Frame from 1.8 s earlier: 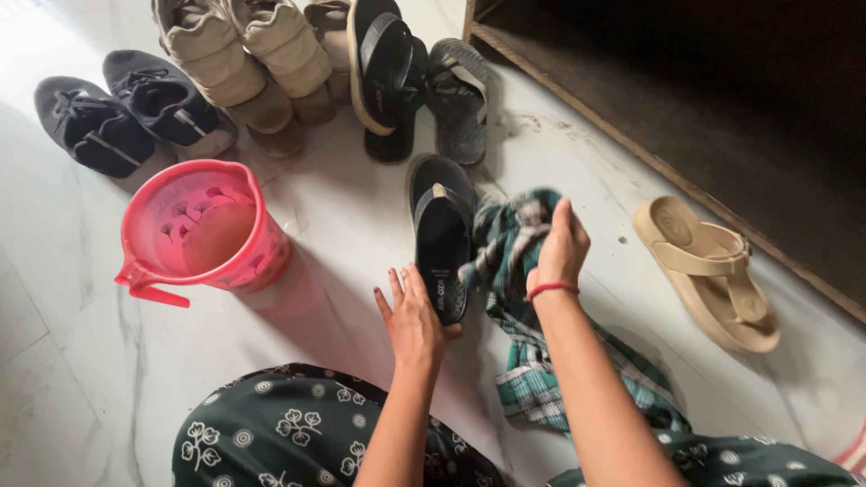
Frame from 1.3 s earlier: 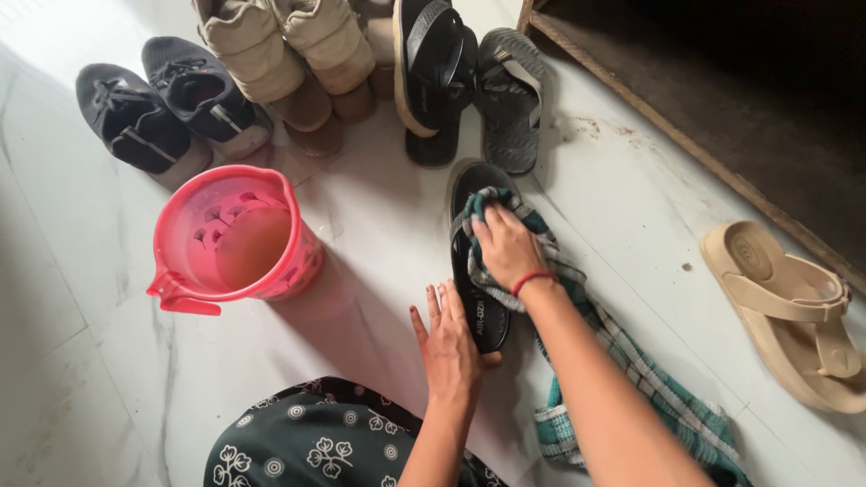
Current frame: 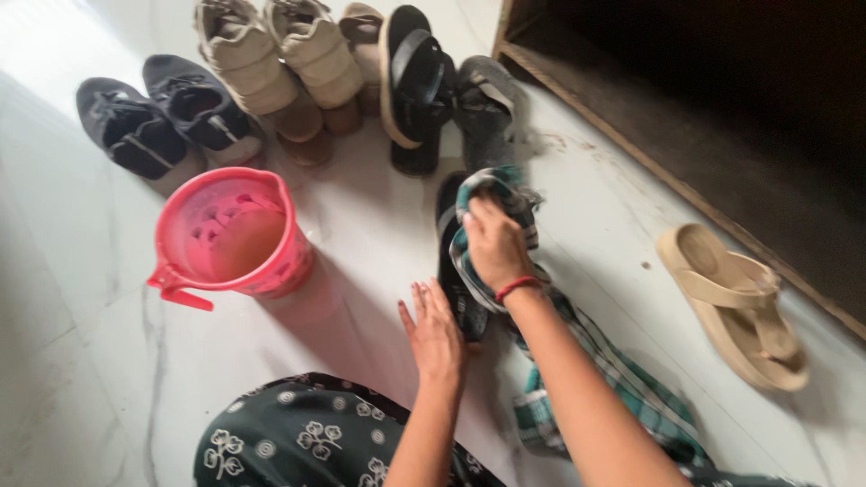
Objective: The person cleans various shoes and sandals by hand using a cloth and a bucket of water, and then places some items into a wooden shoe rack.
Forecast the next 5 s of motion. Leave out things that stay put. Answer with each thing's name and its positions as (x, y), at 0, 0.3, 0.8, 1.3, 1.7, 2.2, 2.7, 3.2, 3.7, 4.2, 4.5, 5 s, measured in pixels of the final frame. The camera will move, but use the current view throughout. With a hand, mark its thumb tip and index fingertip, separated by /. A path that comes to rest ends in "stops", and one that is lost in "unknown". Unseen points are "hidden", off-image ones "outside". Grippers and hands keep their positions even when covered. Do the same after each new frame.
green plaid cloth: (568, 331) (551, 312) (554, 327) (544, 338) (565, 317) (558, 315) (559, 331) (569, 335) (570, 333) (548, 332) (541, 335) (550, 366)
black flip-flop with tan sole: (460, 260) (458, 262) (456, 242) (462, 256) (460, 257) (455, 256) (452, 239) (463, 252) (476, 261) (465, 259) (460, 256) (467, 264)
left hand: (473, 337)/(427, 273) (475, 339)/(426, 275) (463, 313)/(436, 281) (480, 348)/(423, 280) (479, 351)/(427, 283) (462, 323)/(420, 271) (463, 321)/(431, 286) (443, 310)/(419, 272) (468, 327)/(435, 252) (459, 302)/(434, 245) stops
right hand: (473, 210)/(472, 193) (433, 235)/(441, 232) (416, 286)/(430, 279) (557, 224)/(545, 227) (438, 241)/(441, 228) (434, 240)/(439, 237) (423, 287)/(430, 280) (628, 229)/(607, 225) (639, 217)/(631, 210) (516, 251)/(511, 238) (506, 258)/(504, 239) (510, 296)/(520, 298)

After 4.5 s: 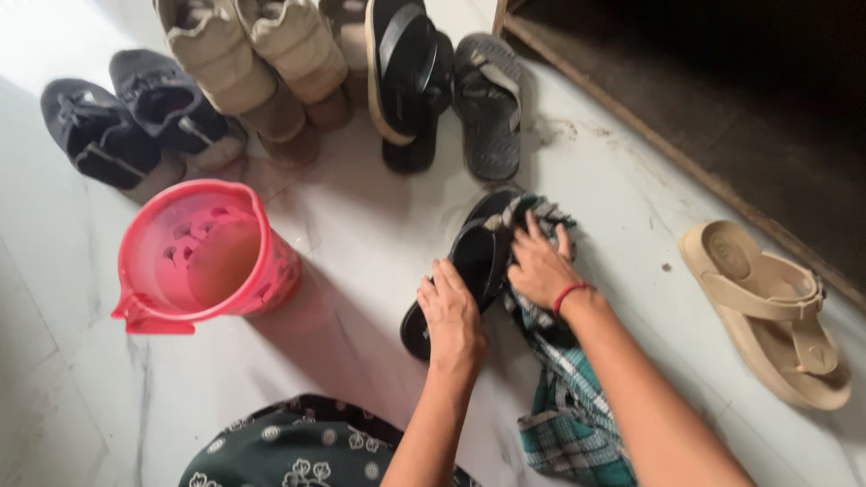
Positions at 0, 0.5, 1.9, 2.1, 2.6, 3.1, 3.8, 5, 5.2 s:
green plaid cloth: (562, 352) (573, 387) (570, 387) (574, 377) (567, 350) (574, 390) (588, 394) (606, 389) (606, 395)
black flip-flop with tan sole: (468, 271) (476, 280) (478, 274) (476, 279) (474, 277) (476, 277) (444, 276) (445, 285) (443, 286)
left hand: (462, 325)/(441, 261) (464, 321)/(443, 265) (466, 312)/(447, 262) (463, 317)/(449, 266) (466, 319)/(454, 267) (463, 317)/(454, 273) (449, 269)/(391, 251) (462, 262)/(421, 225) (459, 260)/(412, 228)
right hand: (520, 267)/(517, 244) (526, 309)/(537, 311) (536, 303)/(526, 292) (535, 276)/(536, 245) (531, 254)/(531, 221) (525, 306)/(531, 315) (592, 260)/(579, 264) (513, 354)/(504, 314) (525, 376)/(521, 340)

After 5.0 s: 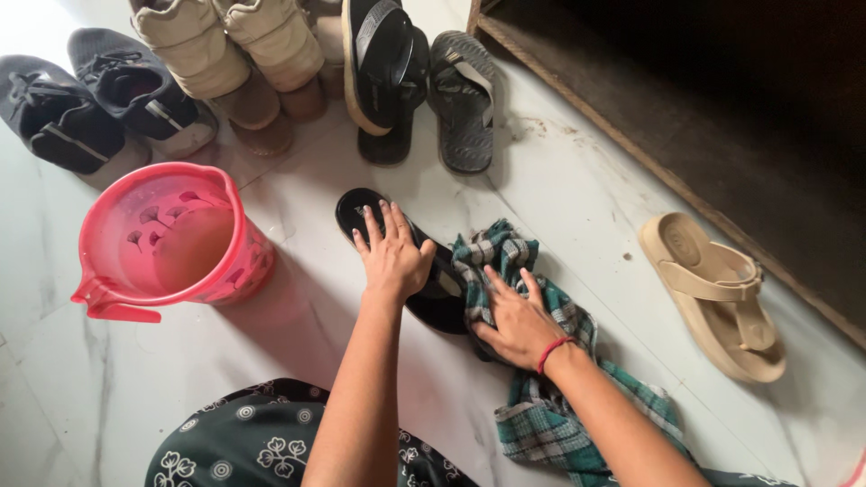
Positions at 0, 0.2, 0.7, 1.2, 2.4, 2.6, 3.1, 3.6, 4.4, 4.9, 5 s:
green plaid cloth: (562, 358) (561, 364) (569, 371) (535, 358) (548, 370) (556, 348) (564, 363) (547, 378) (543, 310) (552, 343) (550, 342)
black flip-flop with tan sole: (413, 264) (411, 264) (400, 273) (399, 266) (406, 267) (398, 263) (405, 265) (410, 269) (405, 267) (389, 267) (390, 264)
left hand: (429, 242)/(390, 205) (426, 239)/(381, 207) (444, 332)/(405, 244) (441, 325)/(408, 237) (442, 321)/(391, 234) (439, 319)/(393, 234) (440, 316)/(381, 236) (457, 289)/(406, 250) (378, 230)/(409, 239) (370, 217)/(398, 245) (370, 217)/(396, 245)
right hand: (476, 328)/(469, 291) (488, 348)/(485, 315) (481, 358)/(484, 305) (478, 304)/(467, 253) (476, 281)/(486, 281) (447, 281)/(450, 284) (489, 311)/(499, 313) (540, 254)/(514, 261) (400, 238)/(405, 232) (428, 293)/(434, 269) (441, 310)/(440, 280)

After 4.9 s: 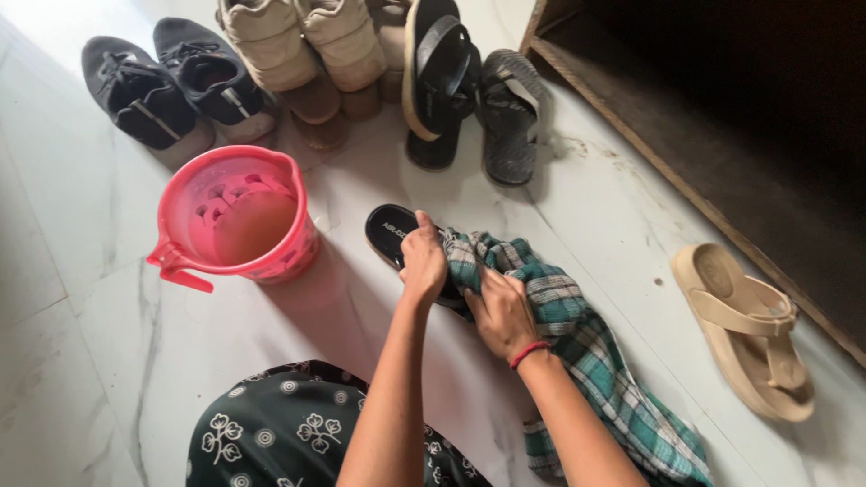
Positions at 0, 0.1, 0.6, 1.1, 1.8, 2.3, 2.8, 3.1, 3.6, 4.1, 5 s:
green plaid cloth: (589, 352) (587, 351) (571, 371) (573, 320) (585, 359) (600, 373) (606, 363) (610, 371) (593, 359) (597, 378) (589, 375)
black flip-flop with tan sole: (430, 264) (431, 261) (441, 264) (440, 263) (434, 260) (435, 265) (449, 281) (452, 282) (453, 278) (454, 284) (453, 286)
left hand: (420, 214)/(439, 244) (419, 213)/(437, 244) (423, 222)/(423, 227) (423, 231)/(427, 227) (428, 226)/(426, 220) (425, 228)/(424, 225) (489, 256)/(478, 271) (449, 243)/(483, 256) (446, 248)/(481, 256) (435, 244)/(472, 250) (454, 247)/(473, 255)
right hand: (469, 292)/(475, 269) (480, 309)/(481, 280) (577, 264)/(560, 265) (435, 223)/(439, 229) (474, 321)/(485, 288) (495, 329)/(503, 324) (699, 250)/(676, 239) (549, 252)/(519, 270) (487, 289)/(482, 295) (492, 328)/(482, 329) (488, 327)/(478, 330)

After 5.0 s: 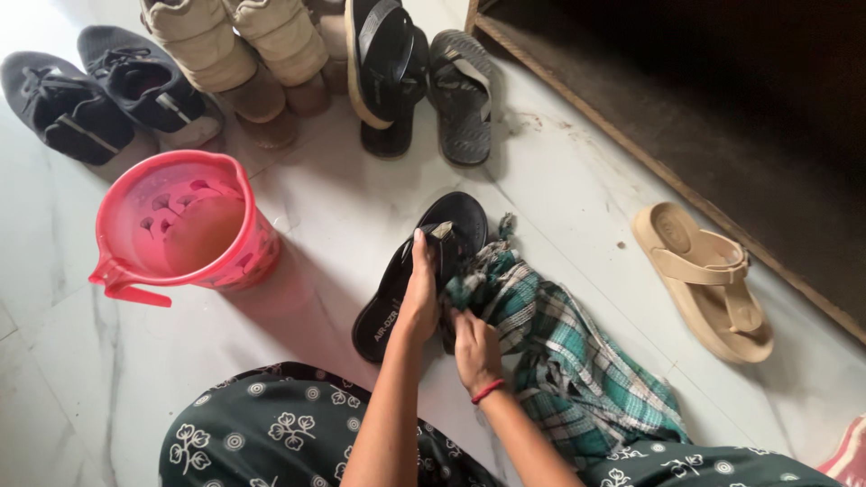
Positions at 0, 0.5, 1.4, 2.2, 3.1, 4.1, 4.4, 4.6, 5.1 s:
green plaid cloth: (562, 349) (565, 345) (552, 330) (580, 353) (540, 316) (572, 365) (589, 377) (603, 385) (590, 381)
black flip-flop with tan sole: (419, 276) (413, 276) (404, 280) (415, 274) (402, 272) (411, 269) (419, 259) (444, 244) (496, 236)
left hand: (415, 236)/(439, 242) (445, 239)/(442, 254) (418, 237)/(443, 246) (419, 232)/(437, 246) (422, 225)/(434, 240) (410, 215)/(422, 220) (410, 198)/(445, 210) (424, 185)/(463, 198) (506, 186)/(478, 190)
right hand: (459, 313)/(451, 317) (503, 236)/(490, 241) (439, 229)/(451, 229) (467, 250)/(476, 266) (437, 221)/(442, 221) (462, 341)/(459, 324) (505, 340)/(501, 347) (530, 332)/(522, 323) (485, 361)/(490, 345)

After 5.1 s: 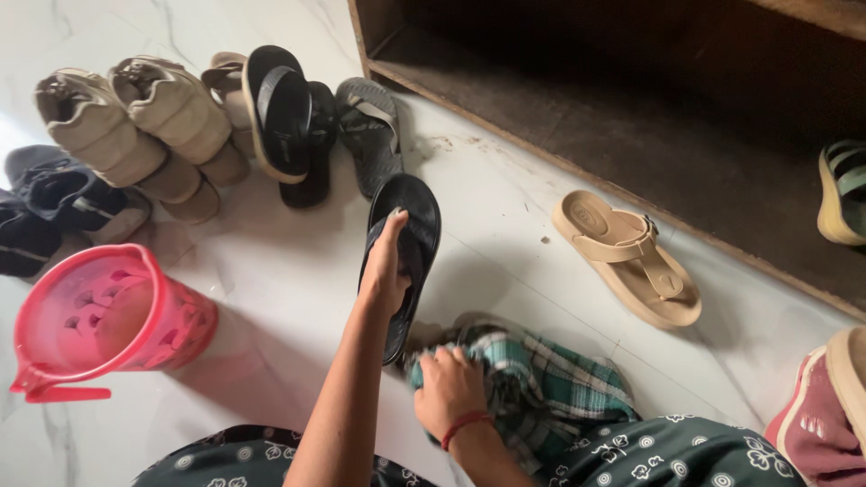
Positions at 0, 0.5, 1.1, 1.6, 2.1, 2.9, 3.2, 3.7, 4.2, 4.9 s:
green plaid cloth: (528, 386) (531, 386) (517, 390) (518, 397) (488, 381) (448, 352) (449, 354) (438, 364) (296, 394) (468, 382)
black flip-flop with tan sole: (399, 264) (445, 243) stops
black flip-flop with tan sole: (277, 114) (277, 114) (277, 114) (277, 114) (277, 114) (295, 135) (293, 137) (300, 201) (328, 251) (315, 248)
left hand: (403, 215)/(394, 221) (453, 186)/(449, 188) (405, 251)/(414, 250) (378, 292)/(380, 287) (344, 257)/(346, 257) (308, 173)/(286, 198) (297, 175)/(286, 198) (305, 260)/(311, 278) (350, 314)/(347, 326) (336, 301)/(324, 278)
right hand: (422, 387)/(427, 369) (409, 376)/(421, 373) (410, 372)/(418, 367) (401, 377)/(405, 345) (353, 340)/(358, 301) (334, 273)/(343, 234) (342, 273)/(353, 232) (342, 257)/(348, 206) (246, 189)/(227, 91) (334, 322)/(320, 279)

